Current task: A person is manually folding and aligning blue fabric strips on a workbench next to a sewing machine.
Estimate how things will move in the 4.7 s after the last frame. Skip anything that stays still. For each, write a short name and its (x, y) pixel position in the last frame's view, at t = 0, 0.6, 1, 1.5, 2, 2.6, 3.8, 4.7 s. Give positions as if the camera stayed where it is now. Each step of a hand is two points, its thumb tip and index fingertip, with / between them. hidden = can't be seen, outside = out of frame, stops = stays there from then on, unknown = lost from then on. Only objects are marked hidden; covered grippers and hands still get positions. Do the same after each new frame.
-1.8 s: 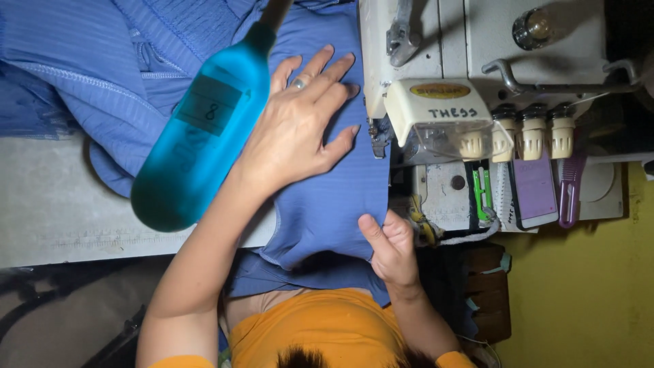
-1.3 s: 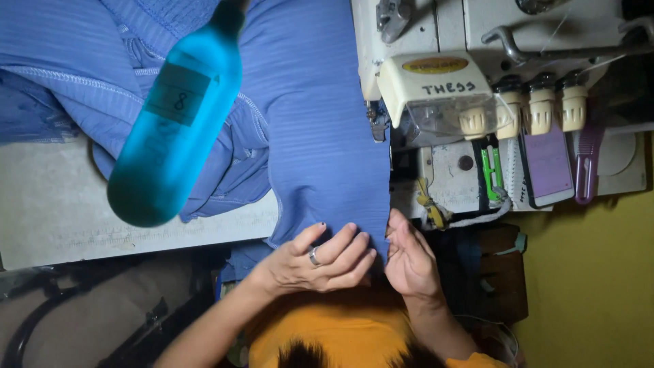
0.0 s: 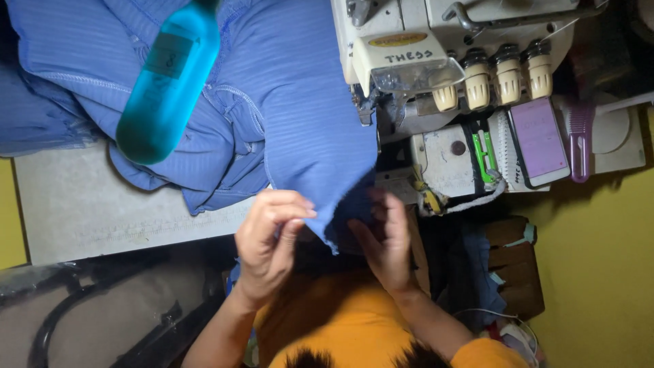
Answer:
blue ribbed garment: (271, 112) (285, 134) (288, 137) (278, 118) (270, 106) (264, 106) (259, 64) (256, 98)
left hand: (300, 216)/(313, 215) (367, 260)/(371, 249) (373, 263)/(380, 253) (383, 307)/(377, 317) (319, 194)/(330, 184) (346, 197)/(359, 180) (308, 110)/(333, 78) (345, 171)/(362, 124)
right hand: (351, 217)/(373, 188) (369, 254)/(370, 233) (400, 256)/(378, 225) (383, 265)/(373, 249) (366, 242)/(358, 235) (368, 223)/(364, 193) (385, 177)/(370, 164) (349, 216)/(345, 207)

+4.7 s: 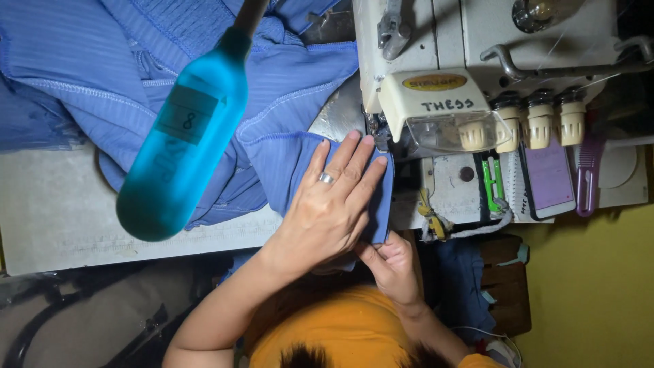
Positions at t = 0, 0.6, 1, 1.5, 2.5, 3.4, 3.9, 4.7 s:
blue ribbed garment: (268, 118) (255, 138) (243, 153) (244, 162) (247, 152) (241, 137) (251, 140) (245, 145)
left hand: (360, 204)/(383, 159) (248, 147)/(234, 115) (353, 230)/(337, 212) (336, 225)/(324, 232) (239, 168)/(218, 146) (388, 262)/(379, 197) (403, 238)/(381, 222) (408, 261)/(397, 253)
right hand: (357, 245)/(353, 234) (337, 246)/(337, 254) (329, 278)/(326, 280) (374, 252)/(364, 246) (345, 214)/(347, 212) (434, 242)/(442, 242) (420, 264)/(424, 260) (427, 300)/(421, 292)

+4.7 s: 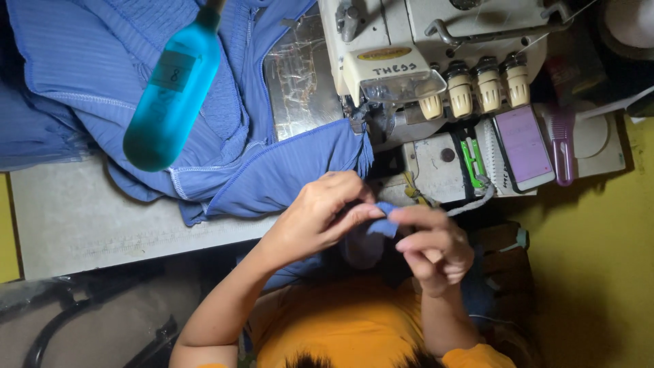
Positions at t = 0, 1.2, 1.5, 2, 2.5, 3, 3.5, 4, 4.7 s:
blue ribbed garment: (230, 123) (236, 114) (237, 127) (237, 139) (270, 156) (235, 160) (169, 107) (163, 115) (170, 110)
left hand: (378, 210)/(371, 208) (385, 200)/(381, 207) (341, 179)/(334, 146) (328, 198)/(314, 198) (246, 49)/(261, 54) (320, 123)/(302, 83) (299, 137)/(315, 126) (305, 169)/(289, 167) (295, 138)/(304, 135)
right hand: (404, 252)/(400, 247) (397, 203)/(386, 203) (365, 184)/(360, 194) (345, 193)/(337, 202) (341, 197)/(336, 203) (345, 193)/(340, 202) (344, 181)/(342, 181) (348, 153)/(344, 157) (331, 119)/(337, 127)

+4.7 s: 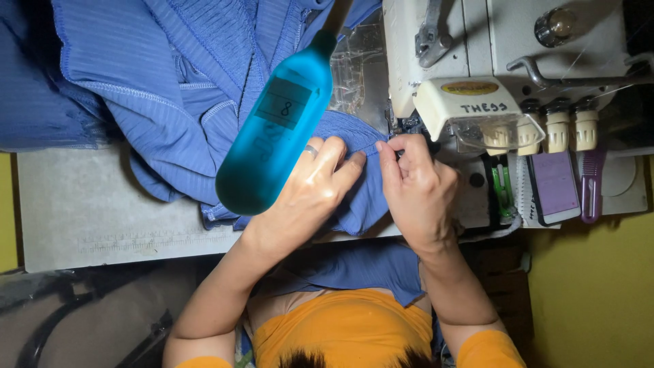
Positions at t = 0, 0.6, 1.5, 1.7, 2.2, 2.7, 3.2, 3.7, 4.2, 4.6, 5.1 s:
blue ribbed garment: (220, 118) (207, 125) (221, 94) (223, 86) (279, 116) (286, 122) (290, 125) (284, 130) (285, 132) stops
left hand: (351, 161)/(359, 158) (378, 149)/(343, 150) (388, 188)/(408, 160) (388, 185)/(407, 160) (403, 215)/(423, 196) (406, 222)/(396, 205) (394, 224)/(380, 226) (399, 219)/(402, 215) (408, 225)/(396, 223) (412, 245)/(412, 240) (412, 224)/(397, 231)
right hand: (385, 142)/(391, 151) (406, 179)/(393, 150) (410, 189)/(417, 190) (403, 200)/(408, 205) (415, 211)/(398, 212) (386, 237)/(396, 218) (405, 228)/(392, 230) (406, 220)/(399, 228) (391, 230)/(394, 225) (398, 246)/(397, 233) (406, 243)/(404, 237)

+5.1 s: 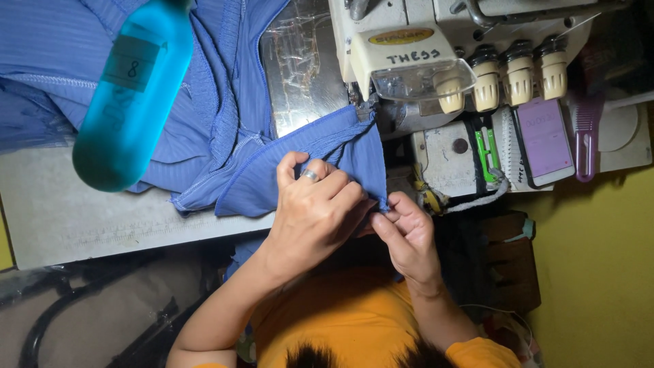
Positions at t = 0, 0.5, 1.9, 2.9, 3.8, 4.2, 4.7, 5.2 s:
blue ribbed garment: (223, 112) (217, 117) (225, 116) (243, 128) (228, 129) (237, 109) (242, 104) (252, 102)
left hand: (368, 195)/(351, 203) (287, 195)/(285, 191) (370, 224)/(378, 206) (343, 165)/(353, 140) (332, 132)/(318, 132) (353, 189)/(358, 135) (345, 164)/(356, 124) (340, 179)/(358, 166)
right hand: (372, 216)/(370, 210) (380, 198)/(379, 209) (391, 203)/(390, 221) (369, 140)/(369, 170) (360, 241)/(349, 200) (405, 193)/(416, 181) (402, 207)/(404, 218) (410, 239)/(425, 245)

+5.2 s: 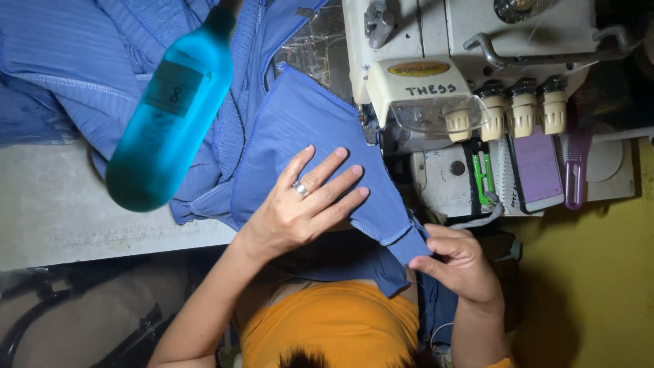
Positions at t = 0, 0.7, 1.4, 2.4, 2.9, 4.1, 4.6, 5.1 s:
blue ribbed garment: (261, 118) (252, 70) (252, 109) (256, 105) (253, 103) (238, 118) (232, 137) (239, 127)
left hand: (345, 201)/(364, 189) (316, 140)/(348, 124) (320, 195)/(356, 165) (323, 176)/(354, 145) (326, 175)/(351, 141) (339, 201)/(331, 194) (359, 296)/(340, 254) (368, 241)/(366, 221)
right hand: (408, 260)/(422, 267) (373, 230)/(376, 220) (381, 223)/(372, 237) (370, 269)/(363, 251) (360, 292)/(347, 298) (360, 280)/(356, 276) (359, 305)/(368, 287) (356, 307)/(360, 281)

